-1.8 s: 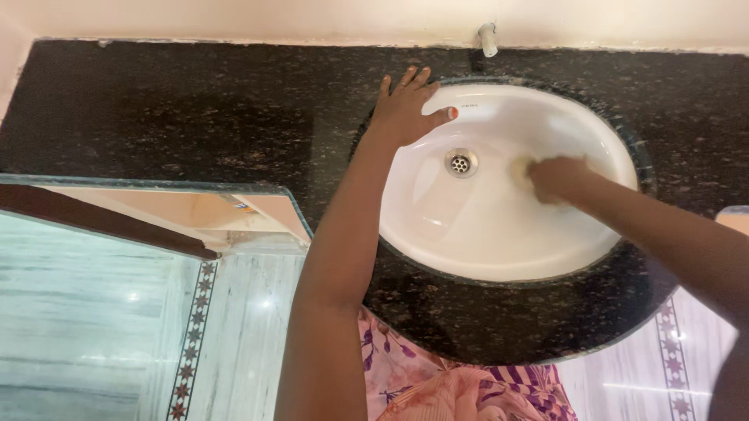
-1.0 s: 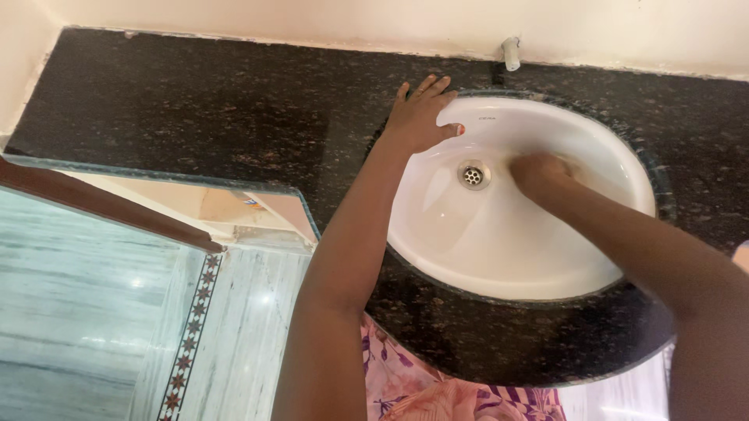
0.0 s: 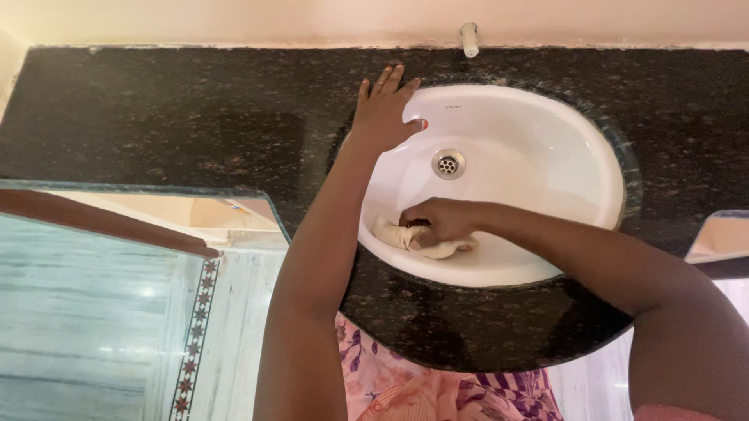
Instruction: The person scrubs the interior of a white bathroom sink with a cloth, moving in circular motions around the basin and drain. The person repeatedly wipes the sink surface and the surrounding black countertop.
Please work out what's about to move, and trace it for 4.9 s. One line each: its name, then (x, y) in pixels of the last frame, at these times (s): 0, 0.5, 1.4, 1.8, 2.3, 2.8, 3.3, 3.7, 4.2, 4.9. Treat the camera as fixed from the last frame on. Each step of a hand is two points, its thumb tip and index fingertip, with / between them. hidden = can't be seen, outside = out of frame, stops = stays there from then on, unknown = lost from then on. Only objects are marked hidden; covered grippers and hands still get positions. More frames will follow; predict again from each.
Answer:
cream cleaning cloth: (419, 240) (458, 216) (449, 205) (437, 228) (504, 205) (512, 178) (419, 187) (499, 214) (510, 190) (475, 160)
left hand: (424, 127)/(415, 81) (424, 126)/(414, 84) (425, 128)/(414, 86) (425, 129)/(413, 87) (424, 127)/(413, 86) (431, 150)/(419, 116) (428, 141)/(415, 111) stops
right hand: (425, 238)/(421, 226) (440, 216)/(426, 192) (442, 206)/(436, 188) (448, 221)/(434, 201) (480, 201)/(479, 188) (503, 170)/(510, 166) (445, 199)/(415, 188) (478, 208)/(483, 203) (490, 179)/(494, 169) (493, 171)/(490, 170)

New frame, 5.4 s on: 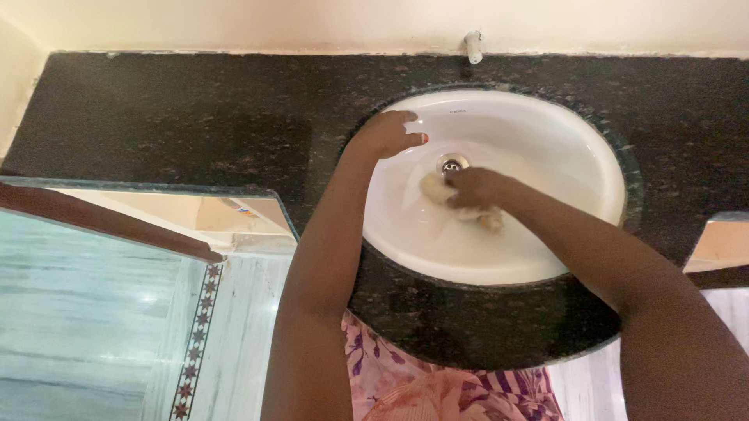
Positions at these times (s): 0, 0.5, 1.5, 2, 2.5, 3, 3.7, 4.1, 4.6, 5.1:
cream cleaning cloth: (459, 203) (408, 194) (433, 220) (475, 238) (540, 171) (480, 148) (485, 218) (431, 167) (479, 146) (422, 227)
right hand: (451, 205)/(450, 187) (437, 218)/(402, 204) (430, 227)/(409, 200) (445, 240)/(452, 229) (490, 177)/(490, 163) (475, 181)/(456, 158) (464, 208)/(454, 192) (444, 212)/(419, 183) (478, 169)/(480, 167) (422, 242)/(398, 219)

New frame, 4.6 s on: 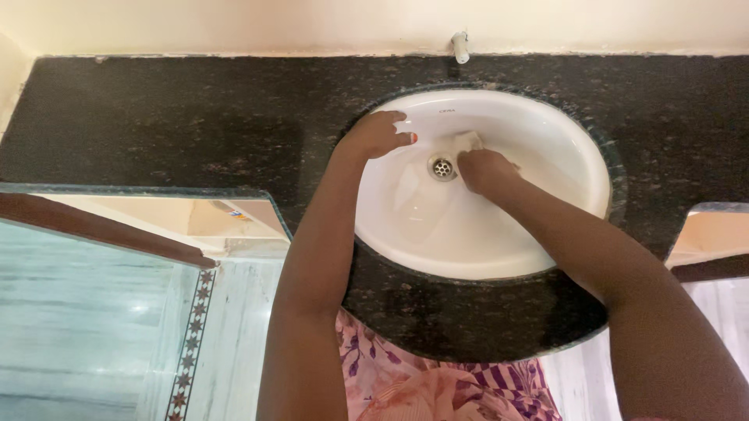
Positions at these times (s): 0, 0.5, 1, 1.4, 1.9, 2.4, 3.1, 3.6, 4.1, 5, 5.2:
cream cleaning cloth: (470, 147) (416, 228) (420, 209) (504, 195) (404, 189) (520, 232) (410, 118) (574, 197) (404, 161) (550, 102) (442, 92)
left hand: (414, 142)/(402, 116) (414, 141)/(404, 120) (419, 140)/(408, 110) (420, 124)/(408, 96) (421, 140)/(411, 108) (414, 109)/(403, 87) (427, 112)/(399, 65) (432, 121)/(407, 84) (426, 123)/(404, 86) (416, 88)/(385, 57) (411, 91)/(379, 52)
right hand: (470, 170)/(472, 168) (417, 242)/(392, 220) (427, 222)/(409, 201) (500, 196)/(501, 189) (430, 208)/(404, 200) (504, 232)/(507, 238) (405, 159)/(388, 160) (551, 226)/(535, 214) (414, 170)/(398, 162) (539, 111)/(531, 104) (410, 125)/(404, 117)

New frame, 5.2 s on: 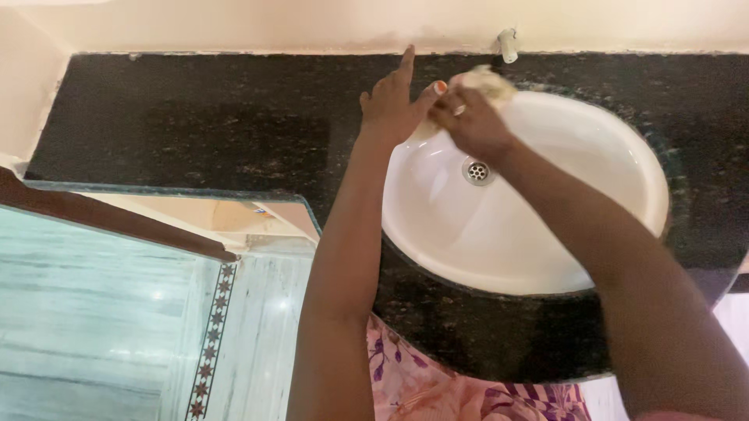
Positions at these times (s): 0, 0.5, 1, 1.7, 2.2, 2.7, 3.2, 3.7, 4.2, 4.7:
cream cleaning cloth: (474, 91) (620, 106) (483, 268) (471, 197) (608, 197) (531, 250) (510, 257) (359, 164) (490, 282) (355, 166)
left hand: (442, 90)/(408, 47) (441, 100)/(408, 57) (437, 109)/(406, 66) (437, 123)/(413, 79) (428, 115)/(402, 73) (542, 339)/(542, 268) (467, 278)/(490, 252) (334, 184)/(347, 160) (463, 342)/(463, 306) (337, 184)/(346, 165)
right hand: (437, 126)/(431, 117) (587, 124)/(574, 101) (499, 281)/(480, 265) (462, 175)/(459, 163) (587, 227)/(570, 227) (525, 293)/(514, 276) (508, 278)/(501, 254) (361, 192)/(353, 172) (491, 333)/(473, 309) (364, 185)/(358, 172)

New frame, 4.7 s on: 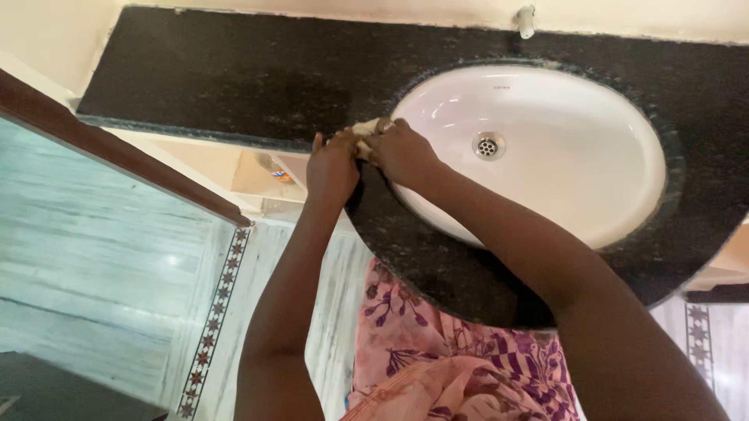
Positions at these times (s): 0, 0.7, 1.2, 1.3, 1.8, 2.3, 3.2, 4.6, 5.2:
cream cleaning cloth: (367, 136) (650, 95) (582, 237) (525, 238) (456, 213) (620, 204) (510, 71) (559, 217) (568, 93)
left hand: (348, 151)/(359, 135) (600, 123)/(607, 117) (528, 253)/(530, 247) (473, 243)/(476, 237) (432, 210)/(430, 202) (587, 226)/(591, 221) (478, 54)/(452, 23) (482, 108)/(474, 57) (485, 79)/(466, 36)
right hand: (374, 155)/(370, 143) (633, 129)/(632, 105) (545, 268)/(556, 237) (488, 272)/(505, 228) (469, 225)/(452, 205) (615, 229)/(614, 222) (481, 95)/(472, 87) (528, 178)/(526, 167) (549, 107)/(552, 91)

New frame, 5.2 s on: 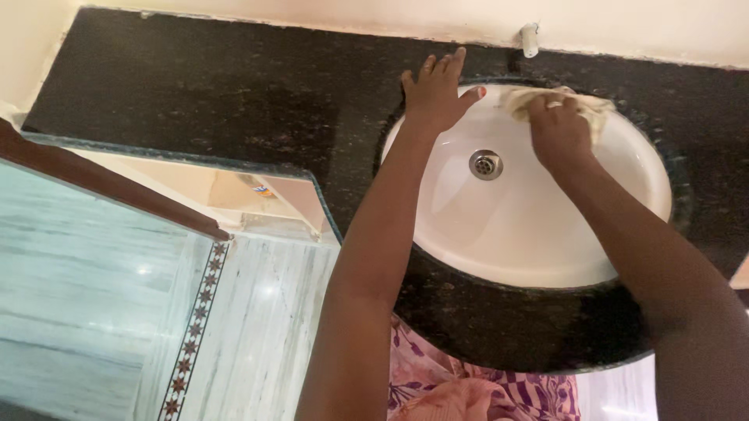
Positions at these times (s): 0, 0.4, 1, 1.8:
cream cleaning cloth: (559, 108) (480, 110) (512, 254) (435, 231)
left hand: (478, 95)/(458, 51) (473, 102)/(455, 53) (473, 114)/(459, 74) (465, 119)/(454, 72)
right hand: (541, 121)/(543, 106) (459, 145)/(448, 137) (492, 259)/(479, 245) (435, 239)/(418, 219)

